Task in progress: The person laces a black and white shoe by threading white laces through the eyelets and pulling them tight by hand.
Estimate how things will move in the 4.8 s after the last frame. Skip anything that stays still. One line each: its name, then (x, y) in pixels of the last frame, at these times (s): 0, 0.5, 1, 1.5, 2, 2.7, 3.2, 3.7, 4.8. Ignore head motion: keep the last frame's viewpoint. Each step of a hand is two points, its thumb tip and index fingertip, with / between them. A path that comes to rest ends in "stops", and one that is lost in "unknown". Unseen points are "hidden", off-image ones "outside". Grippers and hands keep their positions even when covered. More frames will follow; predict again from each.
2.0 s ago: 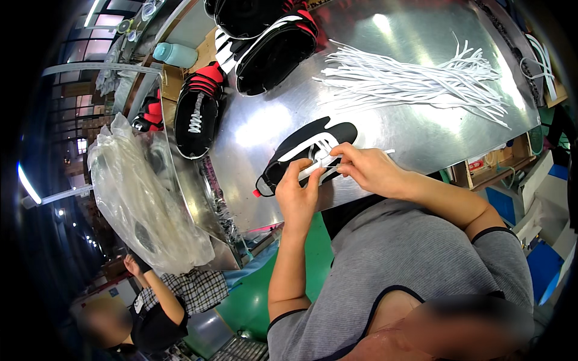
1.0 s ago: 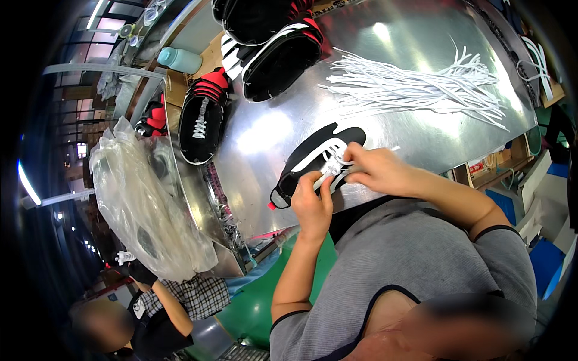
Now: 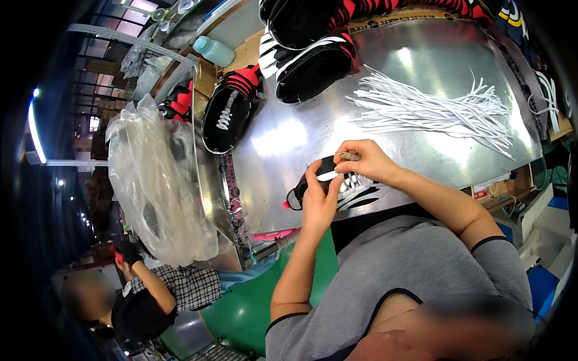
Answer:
black and white shoe upper with red heel: (332, 182) (333, 179) (330, 176) (343, 170) (333, 174) (317, 159) (303, 158) (311, 168) (325, 174)
white shoelace: (350, 182) (354, 183) (352, 183) (356, 175) (345, 172) (327, 152) (321, 150) (324, 161) (344, 165)
small lacing awl: (349, 156) (355, 165) (365, 158) (375, 151) (368, 170) hidden hidden hidden (364, 177)
left hand: (340, 180)/(319, 165) (341, 181)/(326, 170) (340, 182)/(327, 166) (335, 176)/(327, 159) (342, 193)/(321, 173) (333, 169)/(323, 161) (329, 172)/(324, 163) (325, 173)/(323, 165) (347, 180)/(334, 178)
right hand: (338, 170)/(338, 164) (355, 172)/(357, 166) (352, 176)/(355, 170) (370, 158)/(375, 153) (367, 186)/(369, 174) (353, 158)/(353, 165) (341, 159)/(346, 159) (334, 153)/(335, 151) (362, 179)/(365, 178)

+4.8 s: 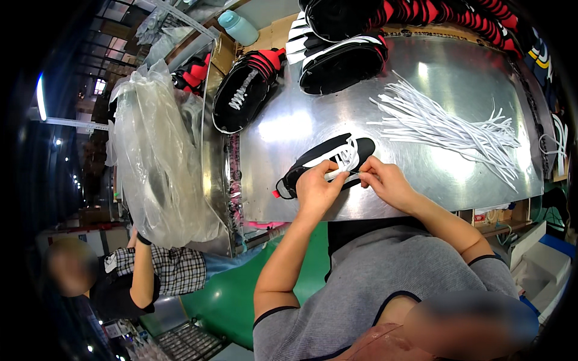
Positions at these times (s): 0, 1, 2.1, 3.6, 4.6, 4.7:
black and white shoe upper with red heel: (325, 164) (314, 167) (336, 181) (328, 178) (340, 180) (340, 180)
white shoelace: (346, 159) (344, 172) (356, 185) (345, 177) (352, 197) (352, 197)
small lacing awl: (363, 173) hidden (370, 158) hidden (355, 183) (354, 184)
left hand: (346, 174)/(334, 170) (344, 175)/(338, 171) (355, 197)/(346, 178) (338, 174)/(329, 156) (345, 185)/(340, 165) (345, 184)/(340, 164)
right hand: (361, 175)/(364, 175) (346, 154)/(344, 151) (357, 169)/(357, 163) (352, 164)/(351, 160) (356, 183)/(351, 178) (356, 182)/(351, 178)

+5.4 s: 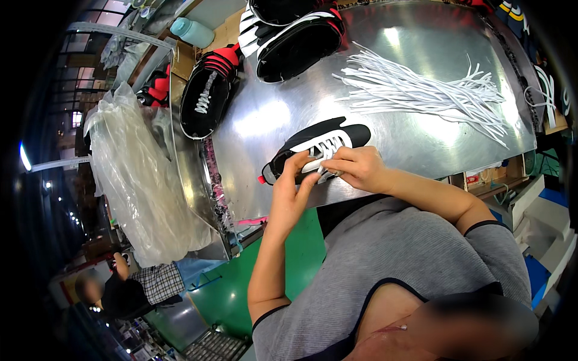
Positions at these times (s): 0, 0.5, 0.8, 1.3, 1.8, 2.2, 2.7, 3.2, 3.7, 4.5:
black and white shoe upper with red heel: (314, 150) (312, 150) (313, 148) (316, 155) (323, 169) (210, 136) (200, 101) stops
black and white shoe upper with red heel: (299, 48) (299, 48) (299, 48) (299, 48) (299, 48) (299, 48) (299, 48) (246, 115) (291, 156) (280, 152)
white shoelace: (328, 151) (326, 149) (326, 150) (336, 154) (336, 172) (261, 133) (202, 106) stops
white shoelace: hidden hidden hidden hidden hidden hidden (382, 63) (388, 88) (358, 175) (326, 158)
small lacing awl: (332, 171) (346, 164) (341, 163) (354, 129) (357, 141) (380, 70) (382, 49) (387, 60) (356, 136) (323, 130)
left hand: (317, 170)/(305, 149) (323, 167)/(312, 160) (327, 169)/(318, 161) (330, 171)/(326, 163) (310, 199)/(295, 187) (241, 137)/(224, 130) (239, 83)/(220, 80) (226, 125)/(214, 122) (279, 164)/(271, 154) (300, 143)/(308, 133)
right hand: (336, 171)/(327, 165) (342, 169)/(345, 160) (338, 166)/(343, 161) (346, 139)/(346, 131) (352, 144)/(350, 136) (364, 73)/(367, 70) (371, 53)/(375, 49) (369, 76)/(367, 69) (341, 144)/(338, 144) (313, 138)/(318, 124)

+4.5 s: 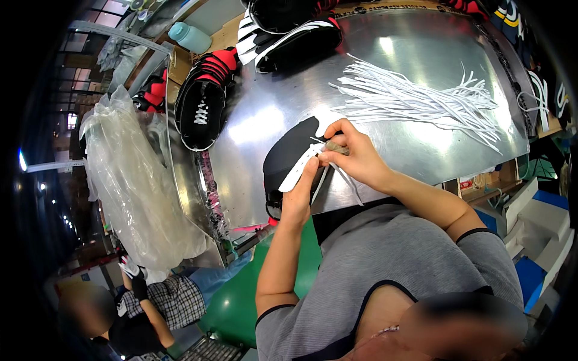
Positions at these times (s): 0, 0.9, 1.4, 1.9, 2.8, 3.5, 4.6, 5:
black and white shoe upper with red heel: (291, 167) (306, 185) (296, 160) (293, 150) (311, 158) (313, 157) (304, 163) (303, 166)
white shoelace: (336, 173) (341, 187) (322, 181) (325, 172) (323, 147) (331, 156) (342, 189) (339, 191)
small lacing awl: (333, 146) (342, 135) (347, 128) (337, 158) (335, 125) (343, 159) (354, 130) (355, 140)
left hand: (311, 159)/(317, 149) (327, 169)/(322, 157) (286, 155)/(292, 156) (313, 169)/(308, 162) (317, 159)/(311, 156) (319, 154)/(313, 158) (313, 174)/(316, 175) (319, 170)/(320, 166)
right hand: (323, 154)/(328, 140) (328, 159)/(330, 150) (327, 157)/(326, 125) (324, 166)/(326, 166) (320, 132)/(319, 130) (343, 163)/(346, 157) (338, 156)/(344, 130) (337, 158)/(346, 136)

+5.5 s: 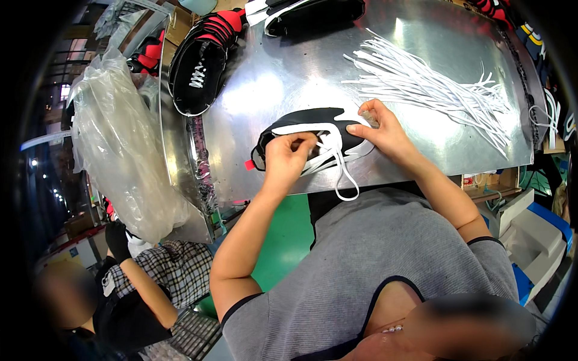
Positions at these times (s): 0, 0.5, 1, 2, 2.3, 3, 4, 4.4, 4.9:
black and white shoe upper with red heel: (309, 140) (314, 135) (327, 126) (321, 119) (321, 117) (316, 120) (310, 117) stops
white shoelace: (336, 162) (299, 145) (340, 147) (372, 129) (368, 154) (375, 125) (362, 125) (359, 119) (351, 129)
small lacing awl: (369, 118) (377, 117) (383, 117) (362, 112) hidden hidden hidden hidden hidden
left hand: (312, 141)/(312, 139) (228, 150)/(227, 149) (307, 156)/(308, 153) (367, 151)/(369, 144) (376, 148)/(379, 141) (369, 142)/(375, 133) (367, 130)/(367, 125) (361, 126)/(360, 123) (351, 120)/(348, 102)
right hand: (347, 129)/(357, 114) (357, 127)/(365, 111) (372, 120)/(384, 114) (350, 120)/(344, 117) (349, 121)/(344, 115) (347, 117)/(346, 111) (355, 125)/(354, 90) (342, 128)/(341, 88) (346, 113)/(346, 84)

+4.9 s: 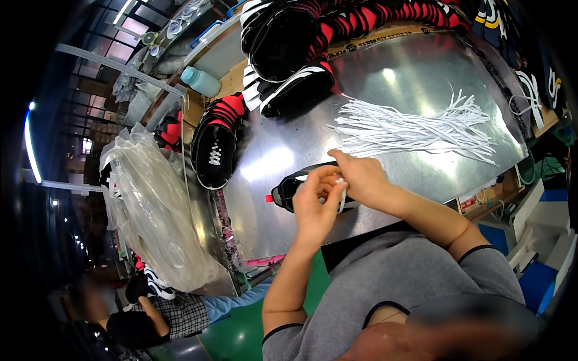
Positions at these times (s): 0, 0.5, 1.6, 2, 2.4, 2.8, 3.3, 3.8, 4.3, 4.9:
black and white shoe upper with red heel: (309, 188) (315, 188) (327, 186) (324, 186) (315, 181) (323, 182) (336, 201) (342, 199) (334, 200) (336, 199)
white shoelace: (341, 191) (298, 189) (322, 177) (340, 183) (333, 174) (342, 180) (344, 192) (345, 184) (354, 202) (364, 209)
small lacing awl: hidden (337, 162) (342, 159) (364, 163) (341, 163) (347, 152) (355, 135) (332, 146) (373, 199) hidden
left hand: (338, 184)/(332, 171) (241, 194)/(243, 192) (304, 168)/(306, 162) (306, 177)/(305, 174) (330, 172)/(329, 178) (327, 165)/(336, 177) (334, 196)/(343, 207) (344, 200)/(349, 202) (336, 200)/(342, 199) (345, 200)/(342, 195)
right hand: (337, 178)/(333, 154) (334, 166)/(334, 155) (337, 162)/(330, 164) (354, 172)/(349, 173) (340, 173)/(334, 162) (340, 161)/(336, 163) (342, 144)/(341, 148) (324, 163)/(322, 154) (358, 206)/(358, 212) (363, 200)/(365, 195)

